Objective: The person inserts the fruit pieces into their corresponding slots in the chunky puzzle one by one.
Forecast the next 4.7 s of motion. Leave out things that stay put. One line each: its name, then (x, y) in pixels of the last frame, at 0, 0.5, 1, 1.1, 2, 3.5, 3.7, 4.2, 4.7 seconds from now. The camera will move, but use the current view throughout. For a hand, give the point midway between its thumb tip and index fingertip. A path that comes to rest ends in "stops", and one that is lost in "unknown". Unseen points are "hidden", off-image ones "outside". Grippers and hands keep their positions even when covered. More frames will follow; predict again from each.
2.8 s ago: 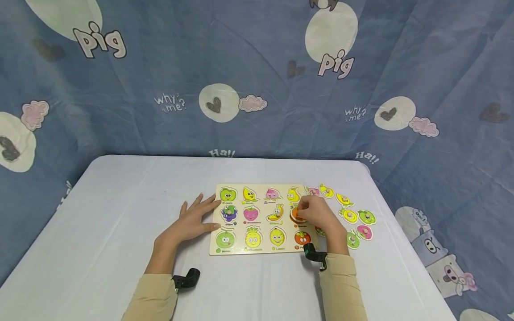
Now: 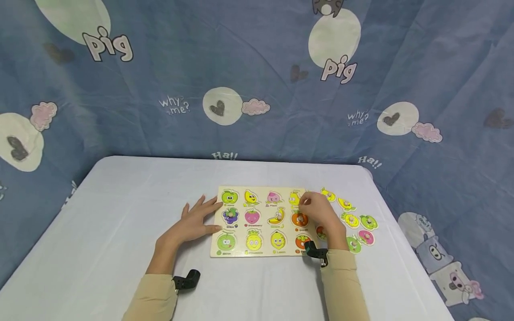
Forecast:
pink peach puzzle piece: (316, 195) (316, 195) (316, 195) (316, 195) (316, 195) (312, 193) (312, 193) (305, 192) (296, 193)
right hand: (290, 206) (292, 198) (297, 193) (298, 193) (306, 195) (305, 194) (303, 193) (296, 192) (288, 191)

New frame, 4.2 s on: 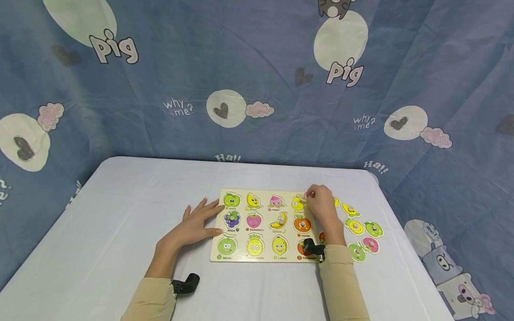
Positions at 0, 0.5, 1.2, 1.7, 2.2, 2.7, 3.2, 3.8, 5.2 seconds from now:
pink peach puzzle piece: (308, 196) (300, 197) (288, 199) (281, 200) (277, 200) stops
right hand: (299, 196) (291, 195) (281, 196) (275, 198) (272, 200) (268, 201) (266, 202) (266, 202) (276, 194)

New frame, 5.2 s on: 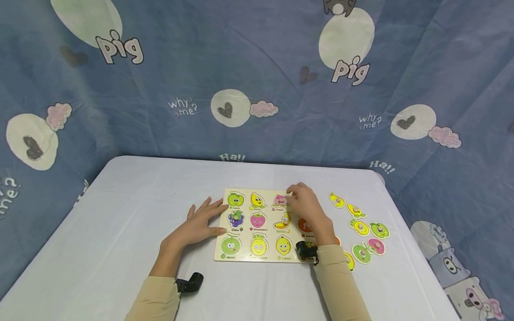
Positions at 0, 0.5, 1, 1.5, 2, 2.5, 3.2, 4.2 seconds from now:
right hand: (280, 194) (288, 192) (298, 191) (306, 191) (317, 194) (327, 196) stops

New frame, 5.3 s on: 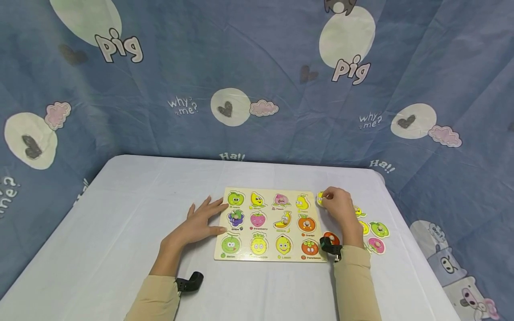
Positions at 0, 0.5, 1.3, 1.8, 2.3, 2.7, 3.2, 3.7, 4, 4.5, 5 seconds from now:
yellow pear puzzle piece: (322, 199) (312, 200) (306, 201) stops
right hand: (316, 199) (306, 200) (300, 201) (296, 201) (294, 201) (293, 201) (293, 201) (293, 201) (294, 199) (298, 197) (303, 196)

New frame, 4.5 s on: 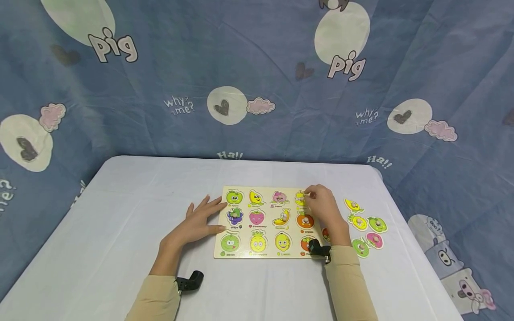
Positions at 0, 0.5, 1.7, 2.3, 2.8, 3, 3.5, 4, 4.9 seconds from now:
right hand: (296, 195) (301, 194) (323, 195) (332, 196) (340, 198) (343, 200) (346, 202) (344, 204) (338, 202)

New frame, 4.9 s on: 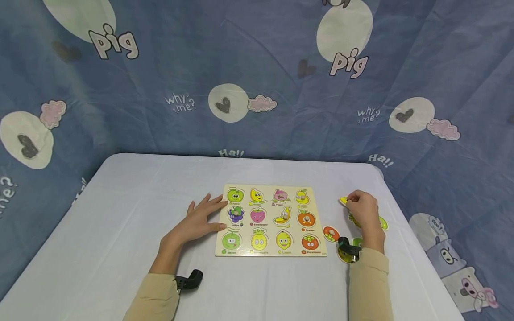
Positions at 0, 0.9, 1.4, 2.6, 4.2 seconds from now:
yellow mango puzzle piece: (346, 202) (322, 199) (311, 196) (292, 196) (272, 193)
right hand: (339, 200) (315, 198) (305, 195) (285, 198) (268, 197)

